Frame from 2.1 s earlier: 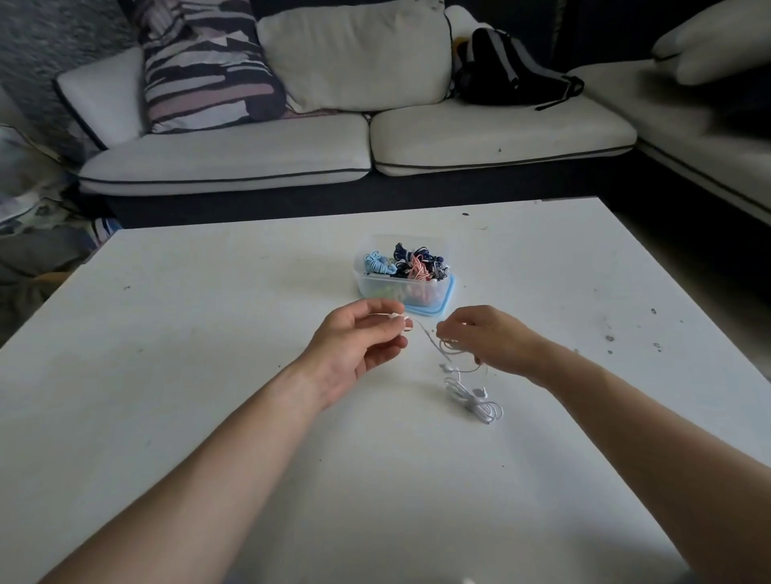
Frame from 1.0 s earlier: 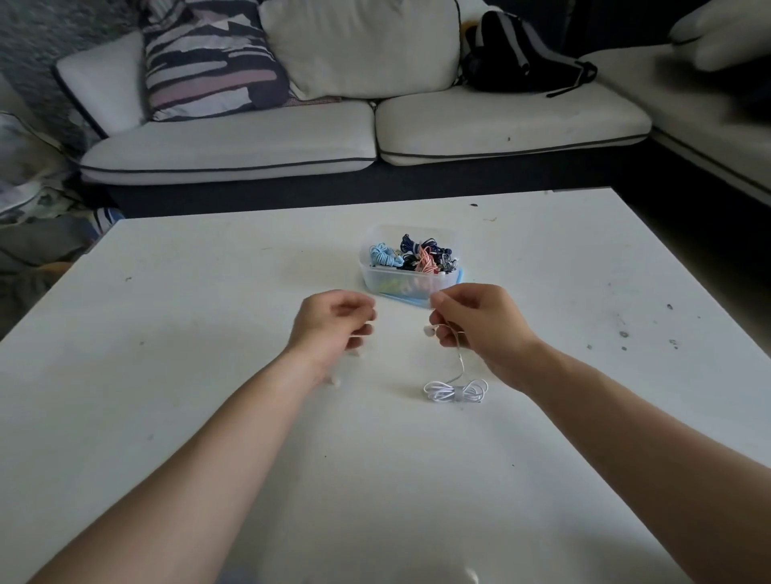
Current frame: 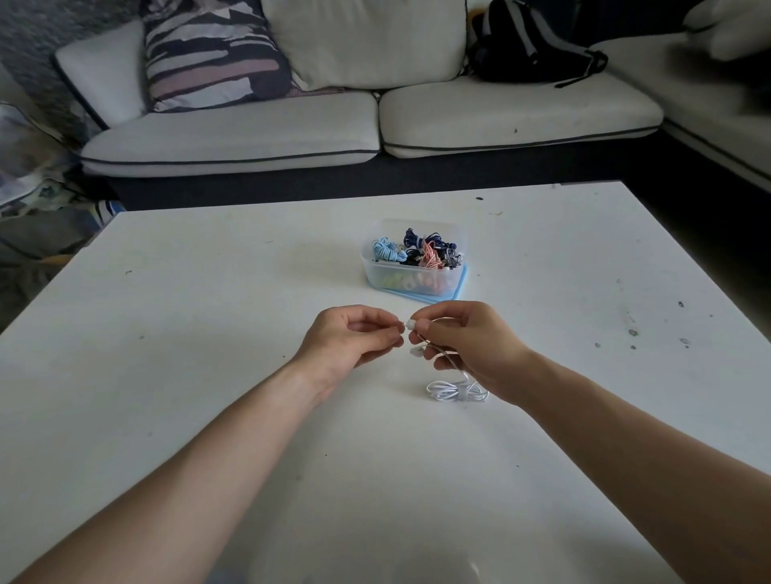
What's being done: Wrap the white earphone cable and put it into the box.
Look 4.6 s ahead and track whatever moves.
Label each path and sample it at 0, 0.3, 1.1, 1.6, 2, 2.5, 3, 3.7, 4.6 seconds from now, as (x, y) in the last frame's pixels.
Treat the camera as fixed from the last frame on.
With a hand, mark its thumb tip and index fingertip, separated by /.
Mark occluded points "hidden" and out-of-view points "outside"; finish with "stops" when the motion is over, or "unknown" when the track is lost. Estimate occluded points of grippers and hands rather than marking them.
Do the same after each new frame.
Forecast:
small white ear tip: (401, 328) (405, 327) (407, 326) (412, 329) (413, 330) (410, 329) (420, 307) hidden hidden
left hand: (398, 336)/(395, 324) (405, 339)/(402, 321) (398, 332)/(400, 319) (405, 336)/(404, 323) (406, 337)/(409, 323) (405, 337)/(406, 322) (409, 335)/(420, 324) (411, 352)/(410, 336) (314, 341)/(324, 336)
right hand: (414, 324)/(412, 327) (412, 326)/(410, 329) (416, 327)/(413, 329) (416, 330)/(413, 334) (419, 331)/(413, 334) (418, 328)/(413, 331) (426, 310)/(419, 312) (416, 340)/(419, 340) (414, 359)/(416, 341)

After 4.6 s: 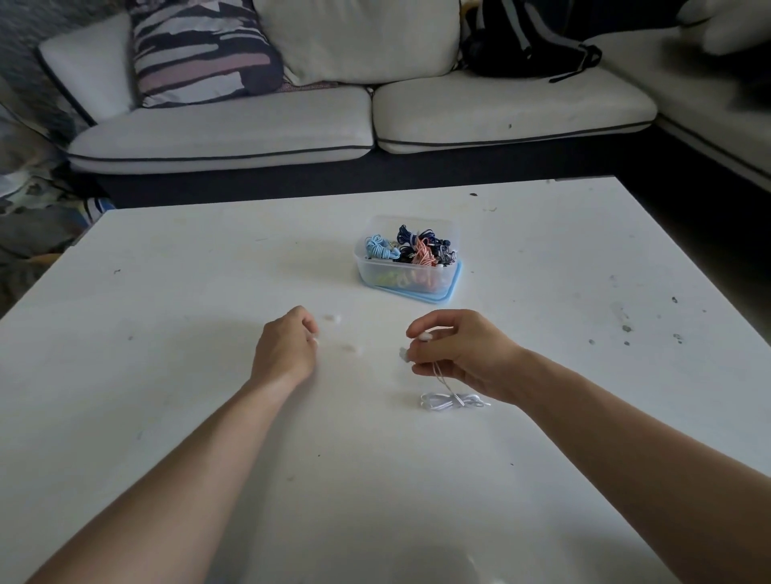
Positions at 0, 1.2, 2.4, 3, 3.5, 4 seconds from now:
small white ear tip: (314, 340) (394, 316) (402, 328) (403, 327) (402, 319) hidden
left hand: (306, 340)/(316, 335) (391, 327)/(392, 307) (400, 333)/(398, 320) (400, 332)/(398, 319) (390, 322)/(394, 312) (440, 400)/(435, 362)
right hand: (407, 357)/(409, 339) (416, 315)/(414, 314) (413, 327)/(411, 327) (412, 326)/(410, 324) (412, 320)/(410, 320) (448, 357)/(444, 356)

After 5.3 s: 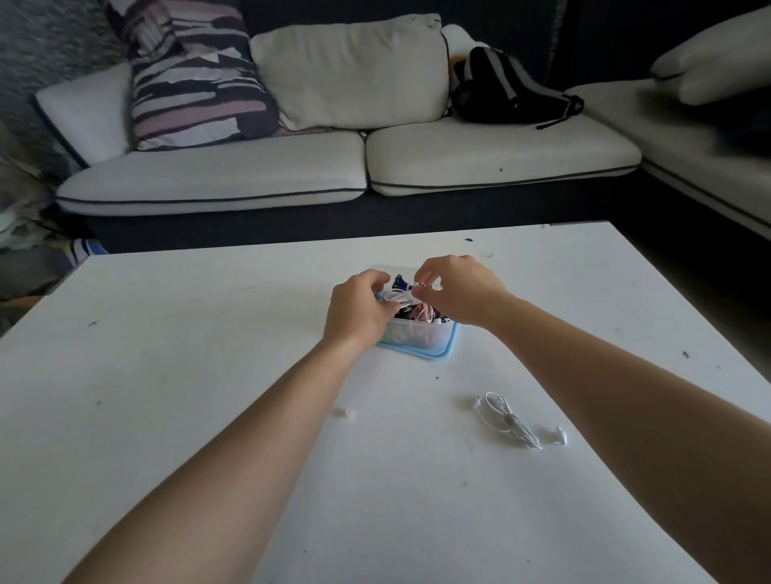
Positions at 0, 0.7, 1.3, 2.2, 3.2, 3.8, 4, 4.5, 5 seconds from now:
white bundled earphones: (405, 296) (432, 321) (444, 314) (430, 326) stops
white bundled earphones: (513, 421) (513, 421) (497, 412) (439, 442) (444, 449) (472, 458) (455, 456) (458, 461) (472, 469)
small white ear tip: (345, 413) (345, 413) (345, 413) hidden hidden hidden (418, 394) (417, 386) (427, 401)
left hand: (394, 301)/(387, 279) (412, 317)/(427, 312) (421, 313)/(415, 324) (414, 402)/(429, 394) (350, 414)/(353, 417) (415, 417)/(410, 394) (411, 413)/(416, 395) (406, 398)/(421, 382) (416, 421)/(421, 393)
right hand: (415, 287)/(417, 282) (522, 394)/(514, 380) (484, 421)/(477, 395) (428, 411)/(414, 407) (411, 401)/(413, 412) (444, 401)/(438, 403) (444, 398)/(442, 404) (444, 396)/(444, 398) (452, 407)/(449, 408)

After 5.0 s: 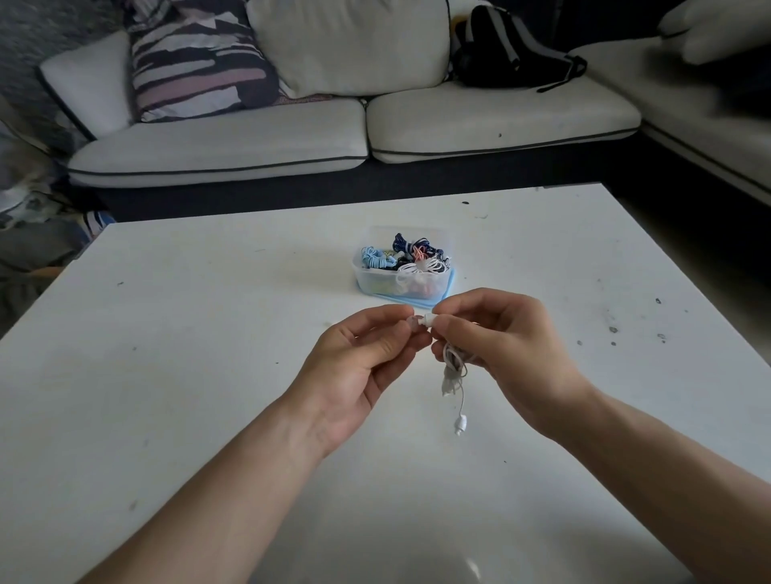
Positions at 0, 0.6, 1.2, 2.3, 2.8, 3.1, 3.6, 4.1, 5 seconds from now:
white bundled earphones: (453, 370) (457, 373) (460, 384) (459, 392) (465, 382) (474, 389) (478, 365) (445, 392) (447, 381)
small white ear tip: (418, 320) (420, 328) (423, 342) (425, 344) (444, 339) hidden hidden hidden hidden
small white ear tip: (328, 324) hidden hidden hidden hidden hidden hidden hidden (421, 336)
left hand: (409, 332)/(413, 313) (408, 335)/(416, 318) (426, 350)/(423, 334) (424, 350)/(419, 337) (350, 344)/(343, 305) (324, 337)/(342, 331) (323, 346)/(330, 346) (398, 362)/(398, 350) (422, 350)/(426, 331)
right hand: (438, 324)/(436, 324) (436, 328)/(436, 328) (438, 339)/(434, 336) (436, 347)/(432, 347) (443, 343)/(452, 344) (474, 344)/(469, 350) (446, 436)/(437, 424) (446, 366)/(425, 363) (434, 334)/(431, 335)

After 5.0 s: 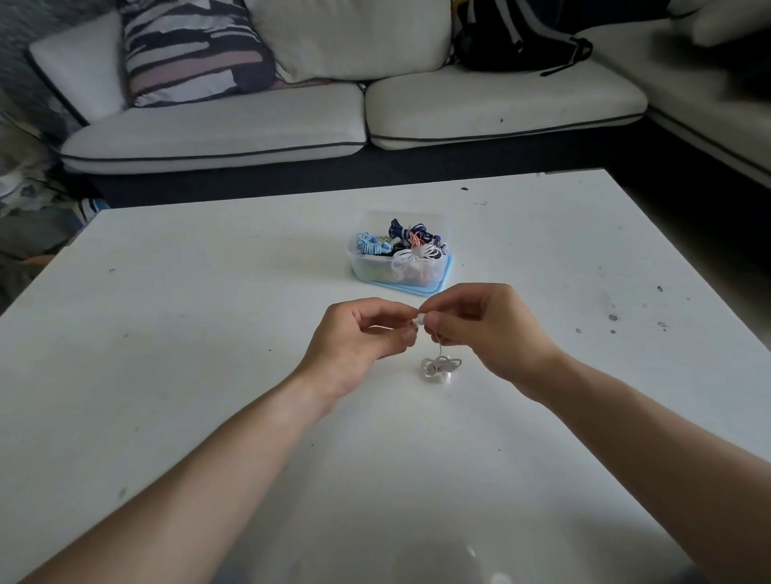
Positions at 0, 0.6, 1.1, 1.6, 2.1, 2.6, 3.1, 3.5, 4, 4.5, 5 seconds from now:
white bundled earphones: (418, 253) (418, 253) (418, 253) (418, 253) (418, 253) (418, 253) (418, 253) (418, 253) (418, 253) (365, 265) (377, 296)
white bundled earphones: (440, 367) (441, 370) (448, 368) (449, 369) (447, 377) (432, 360) (399, 245) (393, 231) (390, 232) (339, 249) (350, 274)
clear plastic box of cables: (398, 253) (398, 253) (398, 253) (398, 253) (398, 253) (398, 253) (398, 253) (398, 253) (397, 247) (347, 266) (356, 292)
blue plastic lid: (410, 282) (410, 282) (410, 282) (410, 282) (410, 282) (410, 282) (410, 282) (410, 282) (410, 282) (410, 262) (405, 252)
small white ear tip: (414, 321) (417, 324) (420, 323) (421, 329) (422, 324) (442, 283) hidden hidden hidden hidden hidden
left hand: (415, 335)/(419, 316) (416, 328)/(416, 318) (416, 332)/(418, 318) (417, 336)/(419, 320) (416, 329)/(418, 318) (448, 370)/(448, 368) (397, 258)/(393, 263) (383, 233)/(370, 215) (348, 243)/(351, 256) (291, 267)/(292, 284) (301, 289)/(305, 304)
right hand: (427, 319)/(424, 320) (430, 324)/(422, 326) (430, 323)/(424, 323) (430, 327)/(424, 326) (430, 323)/(424, 327) (447, 290)/(443, 290) (434, 246)/(435, 242) (415, 220)/(407, 220) (450, 242)/(453, 249) (415, 281)/(435, 247) (438, 243)/(437, 232)

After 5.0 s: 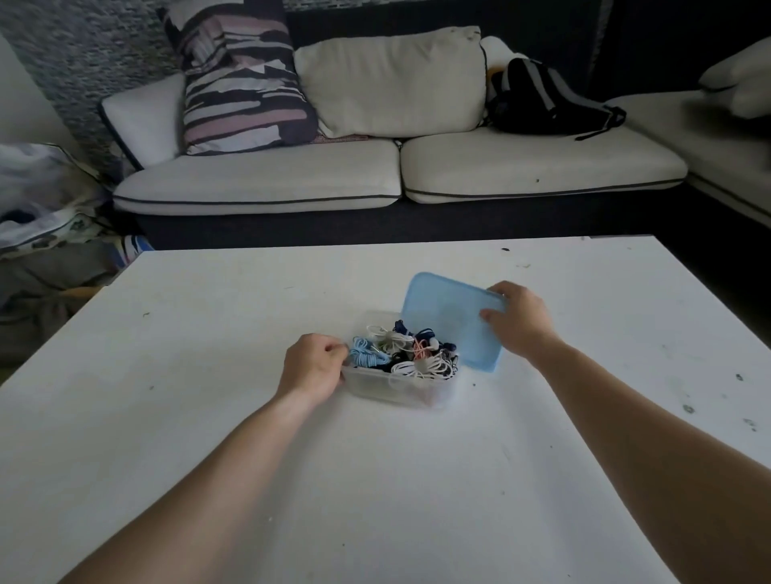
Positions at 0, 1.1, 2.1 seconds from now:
clear plastic box of cables: (401, 364) (447, 399) (448, 400)
blue plastic lid: (453, 320) (448, 364) (447, 364)
left hand: (339, 353)/(342, 369) (399, 379)/(408, 351) (392, 357)/(394, 360)
right hand: (486, 311)/(485, 299) (495, 358)/(483, 328) (484, 351)/(487, 347)

